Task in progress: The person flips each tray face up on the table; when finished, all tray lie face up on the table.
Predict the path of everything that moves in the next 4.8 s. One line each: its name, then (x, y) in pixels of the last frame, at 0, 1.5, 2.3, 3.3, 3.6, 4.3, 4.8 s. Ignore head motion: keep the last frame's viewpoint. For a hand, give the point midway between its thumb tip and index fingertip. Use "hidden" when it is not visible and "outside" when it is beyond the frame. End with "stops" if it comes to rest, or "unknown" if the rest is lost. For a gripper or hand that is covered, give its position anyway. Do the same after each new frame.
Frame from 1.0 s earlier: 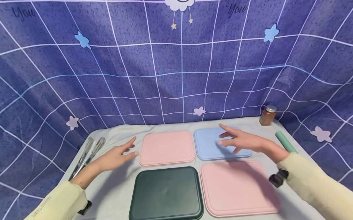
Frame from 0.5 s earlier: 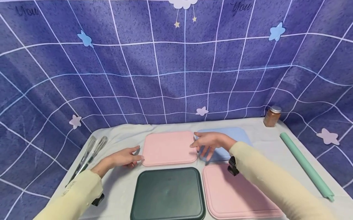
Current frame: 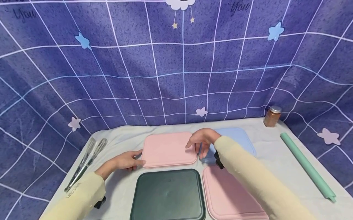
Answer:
small pink tray: (169, 149) (166, 149) (164, 148) (164, 143) (164, 141) stops
left hand: (140, 156) (138, 153) (137, 151) (136, 141) (137, 137) (138, 133) (139, 131)

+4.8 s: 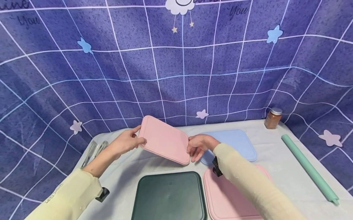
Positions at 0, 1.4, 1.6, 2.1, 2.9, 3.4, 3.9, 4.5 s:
small pink tray: (164, 141) (170, 142) (171, 141) (174, 140) (185, 133) (183, 139) (178, 140) (172, 145)
left hand: (140, 133) (151, 127) (152, 127) (157, 128) (151, 143) (149, 145) (143, 142) (138, 144)
right hand: (184, 150) (151, 116) (153, 117) (159, 115) (195, 105) (199, 115) (197, 121) (197, 135)

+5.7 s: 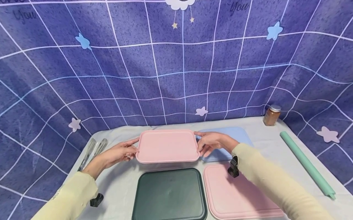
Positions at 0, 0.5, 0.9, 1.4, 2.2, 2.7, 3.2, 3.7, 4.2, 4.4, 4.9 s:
left hand: (136, 144) (136, 147) (137, 149) (137, 151) (138, 152) (138, 152) (138, 152) (138, 152) (139, 152) (138, 153) (139, 138)
right hand: (193, 141) (191, 144) (191, 144) (190, 143) (189, 150) (190, 151) (190, 151) (190, 151) (190, 150) (190, 151) (206, 135)

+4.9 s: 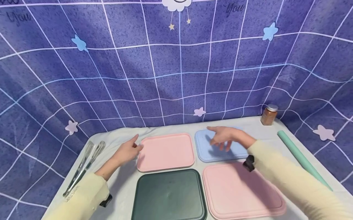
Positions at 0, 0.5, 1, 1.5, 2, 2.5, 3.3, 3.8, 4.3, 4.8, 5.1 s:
light blue tray: (223, 145) (223, 145) (223, 145) (224, 144) (224, 144) (224, 144) (224, 142) (223, 142) (221, 141) (220, 137) (220, 137)
left hand: (138, 140) (178, 138) (192, 146) (195, 148) (195, 149) (195, 148) (195, 144) (194, 144) (194, 142) (195, 134) (197, 133)
right hand: (205, 135) (241, 133) (243, 137) (242, 137) (241, 138) (242, 138) (243, 138) (242, 139) (240, 140) stops

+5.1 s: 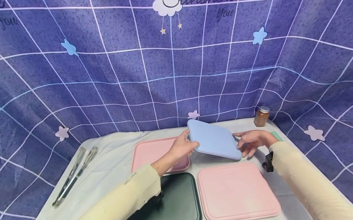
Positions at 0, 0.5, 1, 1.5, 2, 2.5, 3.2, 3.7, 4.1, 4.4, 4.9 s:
light blue tray: (214, 140) (214, 139) (214, 139) (214, 138) (214, 138) (214, 137) (214, 137) (216, 138) (216, 138) (217, 139) (227, 130)
left hand: (190, 137) (191, 136) (193, 134) (192, 134) (193, 132) (193, 131) (194, 130) (195, 130) (196, 130) (197, 129) (194, 134)
right hand: (232, 142) (231, 141) (231, 141) (230, 142) (230, 142) (229, 142) (208, 118) (188, 118) (192, 121) (194, 119) (208, 103)

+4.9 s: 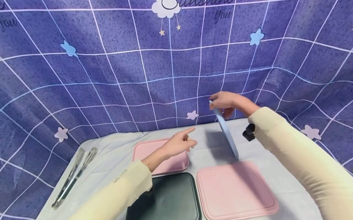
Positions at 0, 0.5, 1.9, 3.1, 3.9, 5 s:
light blue tray: (226, 130) (231, 125) (219, 135) (220, 146) (216, 147) (216, 147)
left hand: (193, 134) (184, 141) (183, 136) (187, 143) (185, 147) (185, 147)
right hand: (207, 103) (235, 95) (238, 120) (239, 137) (234, 137) (234, 139)

